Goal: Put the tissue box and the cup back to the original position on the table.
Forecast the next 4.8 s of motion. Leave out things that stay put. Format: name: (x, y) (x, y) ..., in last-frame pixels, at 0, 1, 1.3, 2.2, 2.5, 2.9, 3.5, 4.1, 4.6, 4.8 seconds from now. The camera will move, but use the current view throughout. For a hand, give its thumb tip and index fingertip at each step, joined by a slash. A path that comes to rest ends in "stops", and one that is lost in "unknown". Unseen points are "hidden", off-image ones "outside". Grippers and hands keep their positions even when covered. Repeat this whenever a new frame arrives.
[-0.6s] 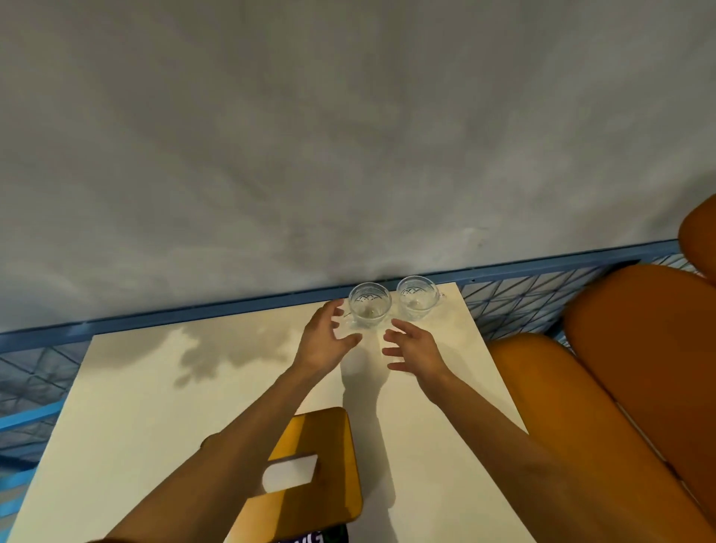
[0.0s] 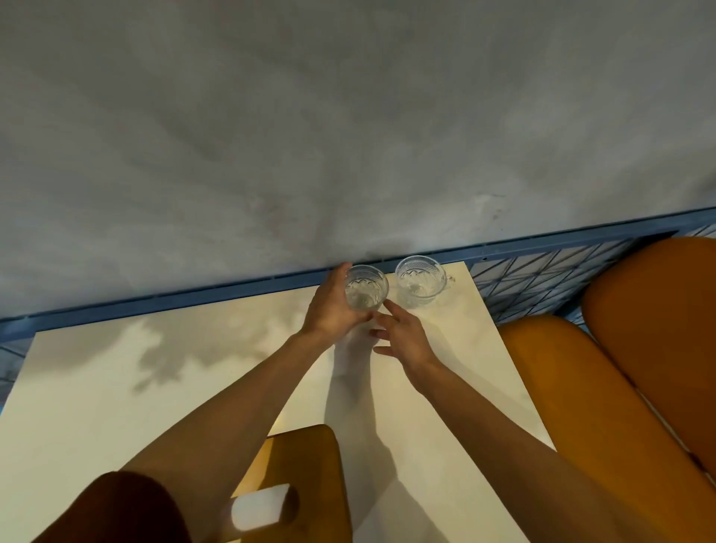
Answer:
clear glass cup with handle: (366, 288) (308, 512) outside outside outside outside outside outside stops
left hand: (379, 313)/(349, 264) outside/(305, 431) outside outside outside outside outside outside outside (419, 511)/(425, 486)
right hand: (375, 317)/(382, 300) (361, 521)/(347, 498) outside outside outside outside outside outside outside (483, 477)/(472, 486)

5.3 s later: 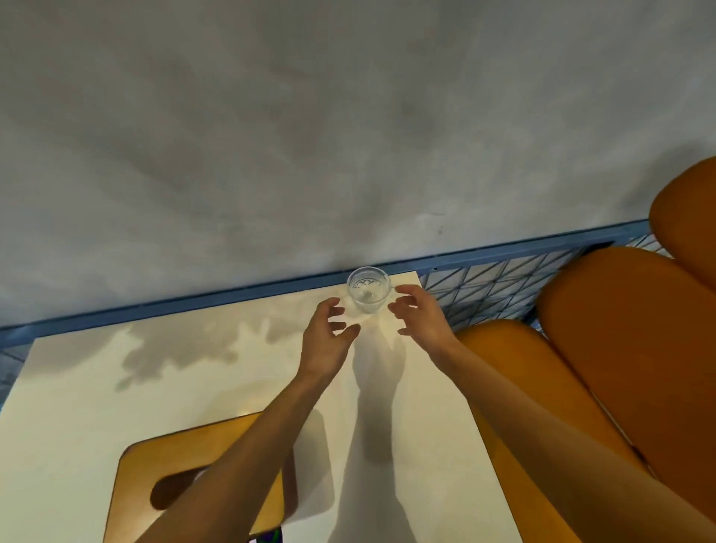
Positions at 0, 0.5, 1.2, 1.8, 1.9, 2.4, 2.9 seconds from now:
clear glass cup with handle: (368, 288) (366, 288) (380, 316) (328, 429) (302, 478) outside outside
left hand: (357, 325)/(339, 299) (375, 310)/(354, 280) (389, 334)/(360, 300) (339, 478)/(290, 409) (313, 533)/(262, 459) outside outside
right hand: (391, 302)/(395, 287) (388, 284)/(398, 281) (399, 313)/(403, 322) (362, 412)/(366, 431) (339, 456)/(347, 476) outside outside

